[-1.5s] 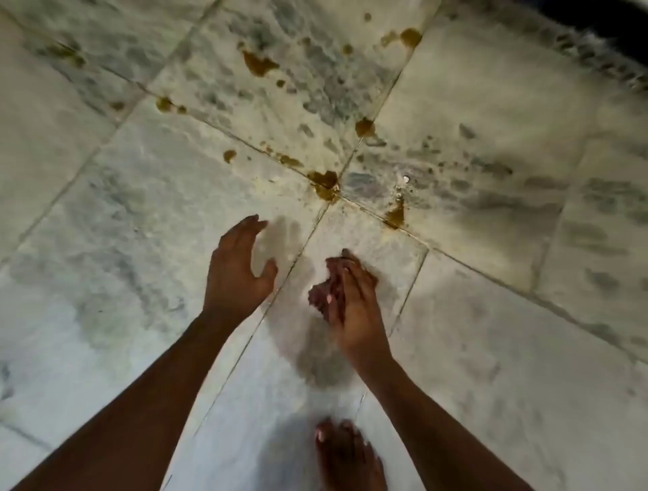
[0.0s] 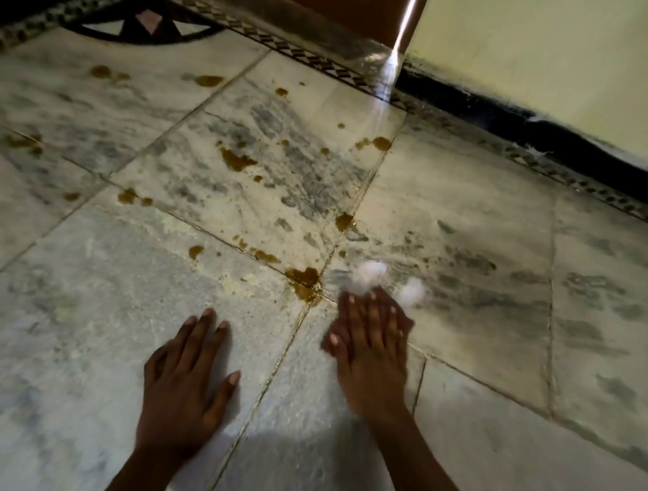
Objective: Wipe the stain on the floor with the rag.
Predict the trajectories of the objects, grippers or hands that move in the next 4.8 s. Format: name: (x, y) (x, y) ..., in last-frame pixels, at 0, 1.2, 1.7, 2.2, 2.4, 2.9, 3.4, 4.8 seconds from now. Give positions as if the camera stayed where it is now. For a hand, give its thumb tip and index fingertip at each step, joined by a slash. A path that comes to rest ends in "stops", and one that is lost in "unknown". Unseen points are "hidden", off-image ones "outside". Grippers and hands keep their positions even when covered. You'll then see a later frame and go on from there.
maroon rag: (369, 324) (297, 271) (251, 268) (234, 263) (262, 299) (252, 264) (228, 233) (153, 240)
left hand: (233, 373)/(222, 325) (136, 338)/(104, 300) (132, 338)/(104, 299) (131, 337)/(105, 301) (108, 318)/(80, 281) (63, 290)/(32, 263) (57, 287)/(12, 255) (24, 272)/(17, 240)
right hand: (344, 333)/(361, 299) (263, 275)/(283, 248) (217, 281)/(239, 249) (200, 281)/(214, 245) (229, 319)/(251, 278) (221, 278)/(238, 244) (199, 250)/(215, 215) (109, 263)/(143, 226)

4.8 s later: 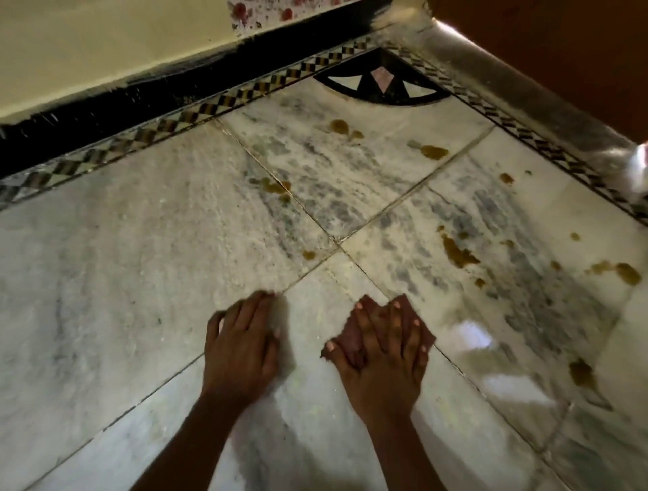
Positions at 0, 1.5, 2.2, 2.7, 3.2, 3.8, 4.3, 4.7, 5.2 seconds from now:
maroon rag: (379, 334) (310, 205) (267, 218) (281, 248) (287, 228) (271, 165) (243, 141) (249, 132) (228, 125)
left hand: (275, 336)/(269, 296) (220, 253)/(203, 225) (218, 251)/(201, 225) (218, 252)/(203, 226) (215, 254)/(202, 229) (162, 175)/(152, 155) (163, 178)/(155, 162) stops
right hand: (337, 346)/(367, 310) (268, 199)/(304, 181) (235, 244)/(244, 205) (247, 272)/(260, 235) (244, 250)/(265, 215) (233, 185)/(255, 160) (203, 151)/(231, 137) (209, 131)/(241, 123) (189, 132)/(214, 116)

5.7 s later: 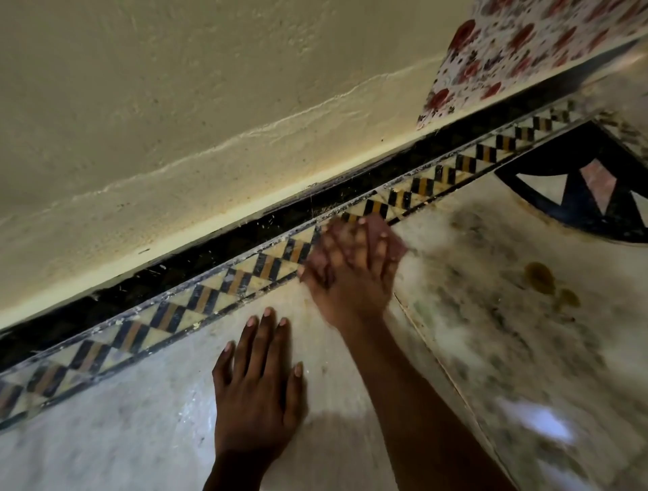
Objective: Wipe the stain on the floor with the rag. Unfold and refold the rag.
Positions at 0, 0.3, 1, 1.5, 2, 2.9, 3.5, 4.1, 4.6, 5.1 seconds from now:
maroon rag: (354, 251) (422, 270) (371, 251) (385, 244) (407, 295) (432, 291) (438, 289) (426, 274) (449, 271) (595, 464)
left hand: (293, 365)/(280, 321) (294, 367)/(280, 321) (293, 365)/(279, 321) (292, 366)/(278, 321) (290, 364)/(276, 321) (296, 368)/(283, 321) (293, 366)/(282, 320) (295, 367)/(283, 320) (296, 368)/(284, 320) (305, 382)/(284, 328)
right hand: (304, 266)/(333, 230) (372, 271)/(413, 241) (328, 274)/(347, 232) (345, 267)/(358, 229) (372, 318)/(385, 277) (402, 309)/(406, 272) (415, 312)/(414, 273) (450, 265)/(439, 252) (486, 262)/(473, 250) outside/(597, 389)

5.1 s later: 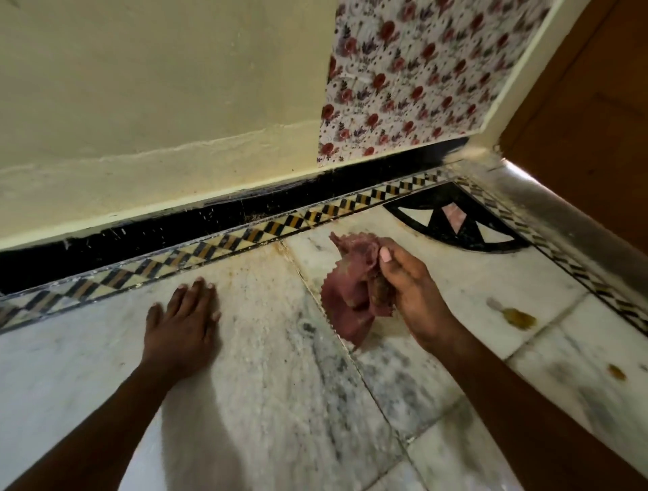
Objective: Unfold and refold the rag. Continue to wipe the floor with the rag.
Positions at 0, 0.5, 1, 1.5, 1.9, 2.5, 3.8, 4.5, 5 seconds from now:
maroon rag: (354, 285) (413, 296) (455, 341) (425, 347) (388, 411) (357, 383) (346, 307) (353, 241) (330, 228)
left hand: (216, 315)/(208, 285) (382, 283)/(418, 303) (443, 312)/(445, 318) (402, 292)/(405, 293) (365, 391)/(371, 392) (309, 342)/(304, 321) (286, 313)/(274, 285) (290, 267)/(280, 246) (290, 266)/(280, 246)
right hand: (382, 243)/(358, 249) (421, 310)/(405, 277) (488, 360)/(502, 264) (442, 316)/(462, 314) (413, 405)/(422, 399) (362, 431)/(367, 394) (341, 311)/(346, 285) (343, 236)/(352, 221) (323, 227)/(328, 208)

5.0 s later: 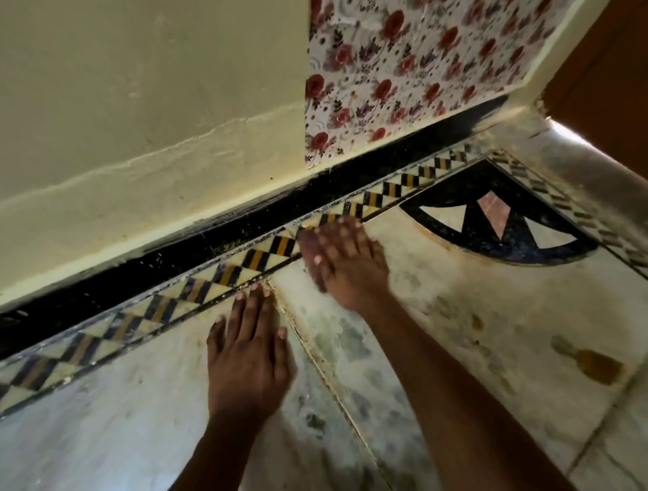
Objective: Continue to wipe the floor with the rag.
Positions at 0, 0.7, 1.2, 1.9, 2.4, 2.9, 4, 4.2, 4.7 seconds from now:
maroon rag: (332, 253) (429, 305) (474, 325) (437, 381) (497, 439) outside outside outside outside
left hand: (281, 328)/(265, 292) (282, 331)/(265, 294) (283, 332)/(266, 294) (293, 341)/(284, 299) (421, 454)/(398, 393) (427, 458)/(404, 396) (423, 482)/(392, 421) outside/(446, 484) outside
right hand: (323, 254)/(328, 224) (425, 311)/(440, 285) (460, 322)/(486, 300) (434, 403)/(444, 352) (494, 459)/(497, 404) outside/(563, 482) outside outside outside

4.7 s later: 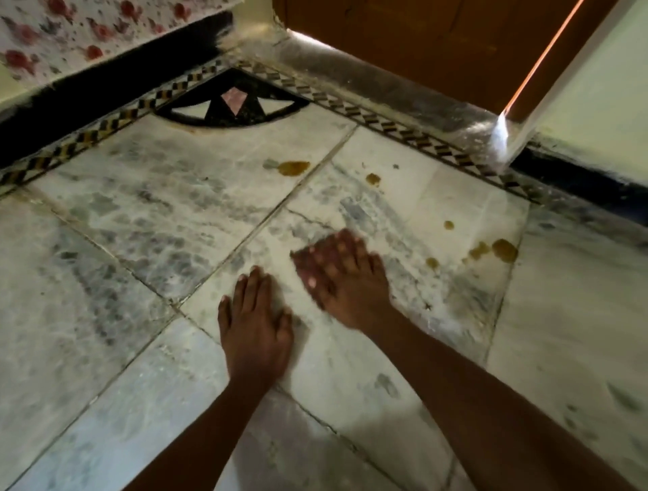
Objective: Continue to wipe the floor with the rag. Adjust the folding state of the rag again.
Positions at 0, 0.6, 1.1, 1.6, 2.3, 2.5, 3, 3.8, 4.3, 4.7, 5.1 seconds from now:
maroon rag: (326, 263) (383, 336) (462, 350) (511, 346) (511, 311) (498, 363) (489, 347) (588, 379) outside outside (640, 436)
left hand: (286, 309)/(266, 278) (298, 320)/(276, 283) (363, 399)/(333, 352) (364, 397)/(335, 352) (366, 396)/(336, 352) (364, 396)/(333, 352) (370, 408)/(347, 360) (601, 418)/(581, 393) (644, 359)/outside outside outside
right hand: (315, 276)/(319, 246) (374, 350)/(370, 312) (457, 361)/(456, 324) (503, 355)/(511, 318) (492, 314)/(498, 287) (494, 384)/(484, 343) (489, 356)/(467, 330) (616, 360)/(544, 344) outside outside (644, 407)/(630, 296)

